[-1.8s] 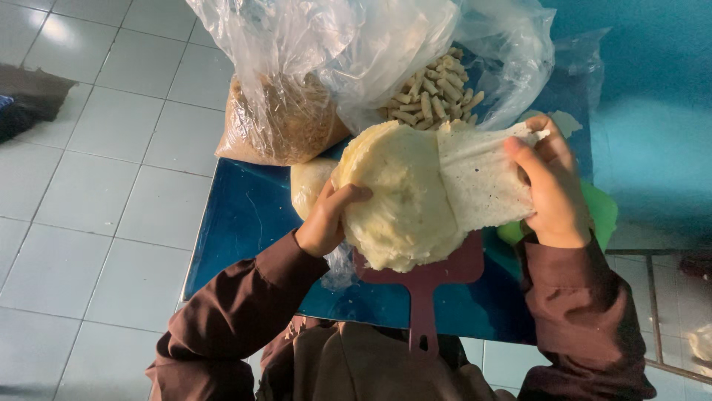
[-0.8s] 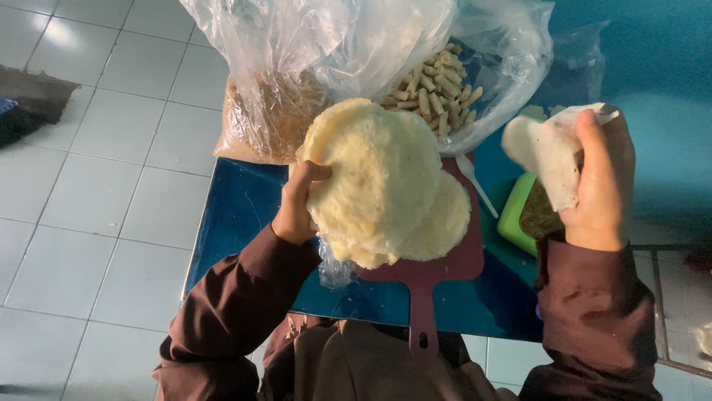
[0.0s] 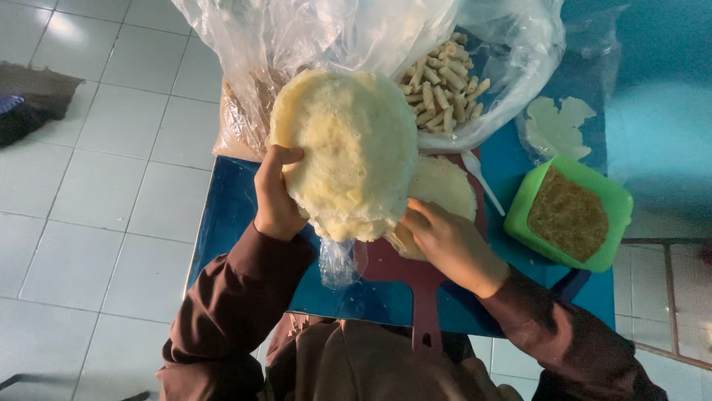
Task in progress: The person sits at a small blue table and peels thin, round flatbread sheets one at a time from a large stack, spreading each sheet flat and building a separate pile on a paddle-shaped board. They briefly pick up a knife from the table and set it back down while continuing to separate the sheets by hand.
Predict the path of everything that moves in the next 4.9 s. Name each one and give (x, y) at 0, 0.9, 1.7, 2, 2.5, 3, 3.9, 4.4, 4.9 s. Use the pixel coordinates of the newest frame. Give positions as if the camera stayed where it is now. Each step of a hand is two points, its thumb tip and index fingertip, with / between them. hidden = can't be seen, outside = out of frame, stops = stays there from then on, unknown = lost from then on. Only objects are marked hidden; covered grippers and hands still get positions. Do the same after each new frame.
large stack of round flatbread sheets: (345, 154) (397, 186) (413, 175) (401, 171) (402, 177) (397, 181) (405, 199) (403, 201) (398, 199)
thin round flatbread sheet: (434, 203) hidden (426, 239) stops
thin round flatbread sheet: hidden hidden hidden (404, 171) (408, 171) (415, 171) (418, 173) (441, 180) (474, 164)
left hand: (294, 150)/(325, 127) (347, 180)/(371, 144) (399, 220)/(411, 186) (399, 218)/(406, 184) (401, 213)/(393, 159) (400, 214)/(402, 173) (397, 218)/(401, 176) (390, 198)/(399, 183) (371, 187)/(386, 170)
right hand: (415, 232)/(397, 212) (439, 194)/(429, 144) (455, 169)/(481, 125) (420, 216)/(415, 181) (432, 200)/(428, 194) (438, 183)/(438, 177) (408, 182)/(429, 172) (426, 157)/(439, 156) (513, 109)/(503, 118)

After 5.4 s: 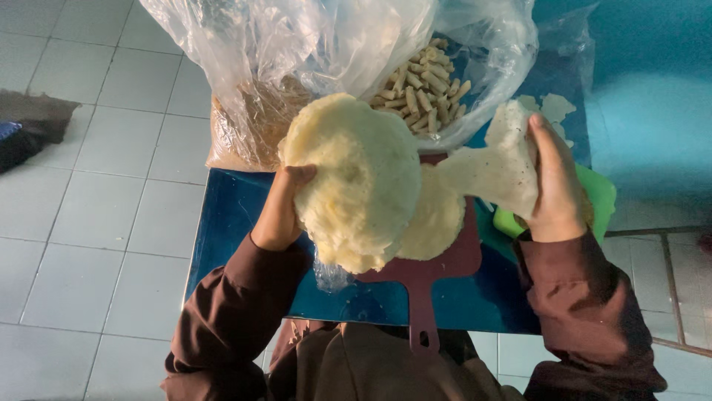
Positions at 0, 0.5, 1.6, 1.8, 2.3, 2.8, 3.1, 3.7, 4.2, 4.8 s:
large stack of round flatbread sheets: (352, 182) (341, 169) (359, 176) (374, 182) (378, 171) (380, 175) (381, 178) (391, 194) (394, 199) (395, 202)
thin round flatbread sheet: (498, 167) (428, 202) (427, 217) (420, 223) (400, 242) (400, 242) (400, 242) hidden hidden hidden
thin round flatbread sheet: hidden hidden (359, 176) (376, 180) (384, 168) (385, 169) (386, 171) (403, 177) (399, 186) (408, 180)
left hand: (309, 168)/(339, 143) (297, 158)/(328, 148) (326, 168)/(347, 154) (347, 180)/(361, 165) (379, 220)/(373, 161) (382, 220)/(376, 162) (387, 222)/(381, 163) (382, 223)/(381, 168) (385, 228)/(385, 173) (383, 222)/(386, 172)
right hand: (541, 120)/(518, 117) (420, 228)/(404, 216) (432, 182)/(423, 165) (412, 205)/(412, 189) (406, 217)/(408, 209) (401, 220)/(402, 209) (398, 215)/(402, 205) (423, 181)/(419, 173) (414, 184)/(417, 178) (419, 190)/(422, 175)

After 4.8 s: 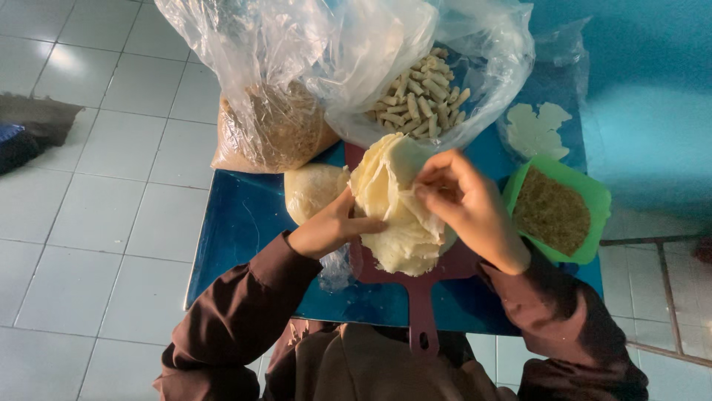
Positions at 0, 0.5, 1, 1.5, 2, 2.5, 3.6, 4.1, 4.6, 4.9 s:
large stack of round flatbread sheets: (396, 205) (398, 211) (397, 213) (397, 218) (387, 198) (379, 190) (335, 164) stops
thin round flatbread sheet: (409, 184) (423, 193) (420, 186) (425, 200) (483, 188) (493, 183) (430, 205) stops
left hand: (385, 224)/(388, 176) (387, 216)/(391, 180) (390, 223)/(391, 178) (388, 200)/(394, 170) (355, 179)/(362, 148) (339, 166)/(348, 141) (289, 149)/(314, 128) (291, 148)/(314, 130) (295, 147)/(320, 131) (294, 147)/(319, 132)
right hand: (420, 193)/(423, 178) (439, 188)/(433, 182) (419, 206)/(425, 180) (418, 186)/(423, 181) (538, 165)/(521, 167) (572, 159)/(541, 150) (434, 217)/(420, 196) (417, 244)/(412, 234) (404, 252)/(408, 241) (410, 220)/(411, 213)

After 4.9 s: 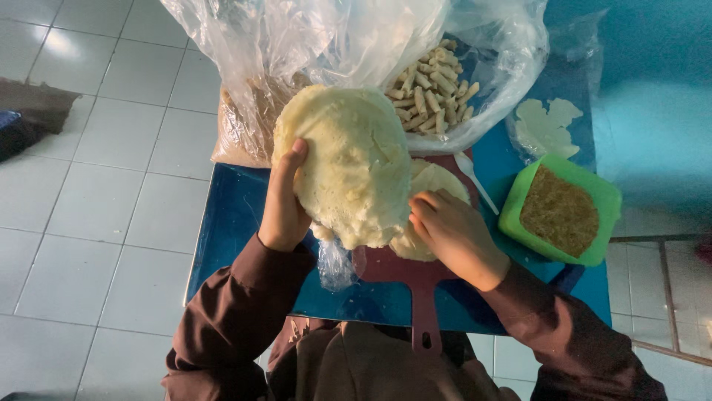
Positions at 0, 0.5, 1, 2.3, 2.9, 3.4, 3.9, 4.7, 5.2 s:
large stack of round flatbread sheets: (343, 165) (358, 161) (393, 178) (401, 216) (391, 206) (351, 180) (341, 179) (353, 184) (373, 189)
thin round flatbread sheet: hidden (358, 161) (395, 178) (431, 186) (477, 165) (505, 177) (435, 204) (431, 215) (434, 210)
thin round flatbread sheet: hidden hidden hidden hidden hidden hidden hidden (353, 184) (373, 189)
left hand: (297, 142)/(323, 127) (323, 160)/(344, 135) (366, 194)/(365, 142) (384, 220)/(394, 166) (361, 213)/(379, 152) (315, 191)/(337, 145) (304, 190)/(328, 145) (320, 194)/(341, 148) (348, 199)/(361, 139)
right hand: (415, 218)/(415, 211) (478, 170)/(467, 156) (396, 239)/(406, 209) (464, 160)/(456, 150) (510, 153)/(492, 140) (548, 156)/(522, 142) (416, 244)/(410, 228) (423, 177)/(426, 169) (456, 166)/(458, 155)

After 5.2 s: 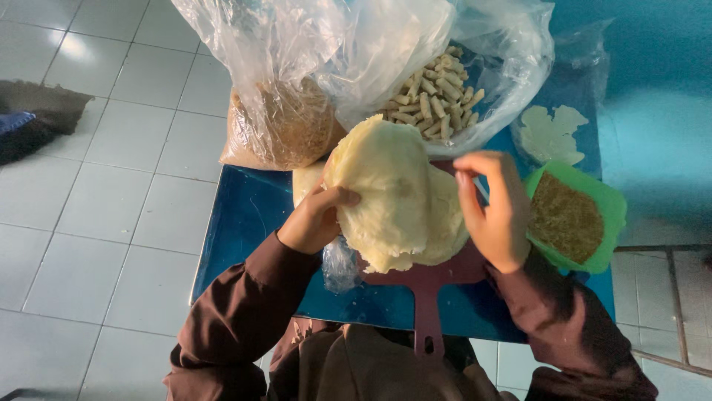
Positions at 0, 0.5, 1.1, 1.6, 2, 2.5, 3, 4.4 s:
large stack of round flatbread sheets: (378, 192) (381, 191) (384, 194) (390, 198) (388, 193) (394, 207) (390, 211) (369, 204)
thin round flatbread sheet: (378, 192) (385, 189) (389, 187) (396, 182) (393, 180) (425, 186) (404, 189) (459, 202)
left hand: (353, 201)/(367, 143) (363, 194)/(368, 140) (366, 194)/(376, 152) (381, 220)/(375, 158) (383, 221)/(378, 160) (382, 223)/(376, 154) (383, 213)/(379, 160) (345, 208)/(353, 148)
right hand: (460, 171)/(462, 160) (404, 236)/(402, 229) (413, 216)/(415, 212) (428, 200)/(431, 193) (405, 224)/(407, 213) (472, 169)/(466, 168) (408, 219)/(416, 203) (496, 167)/(472, 161)

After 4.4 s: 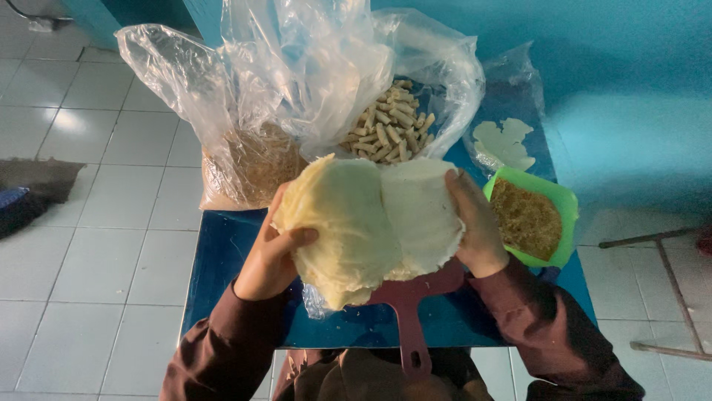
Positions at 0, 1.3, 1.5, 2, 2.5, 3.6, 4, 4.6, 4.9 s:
large stack of round flatbread sheets: (336, 229) (300, 224) (300, 228) (305, 224) (307, 223) (306, 215) (302, 225) stops
thin round flatbread sheet: (423, 217) (401, 226) (409, 208) (433, 217) (409, 183) (398, 221) (399, 224) (399, 228) (398, 230)
left hand: (312, 236)/(315, 181) (270, 224)/(283, 186) (271, 227)/(285, 189) (273, 220)/(288, 188) (276, 218)/(287, 186) (277, 208)/(283, 180) (272, 227)/(263, 205) (267, 227)/(264, 219) (261, 237)/(259, 227)
right hand: (449, 181)/(429, 178) (404, 246)/(390, 219) (420, 215)/(414, 185) (444, 205)/(432, 198) (416, 209)/(414, 187) (413, 267)/(408, 255) (413, 269)/(408, 257) (409, 275)/(410, 269) (422, 262)/(422, 254)

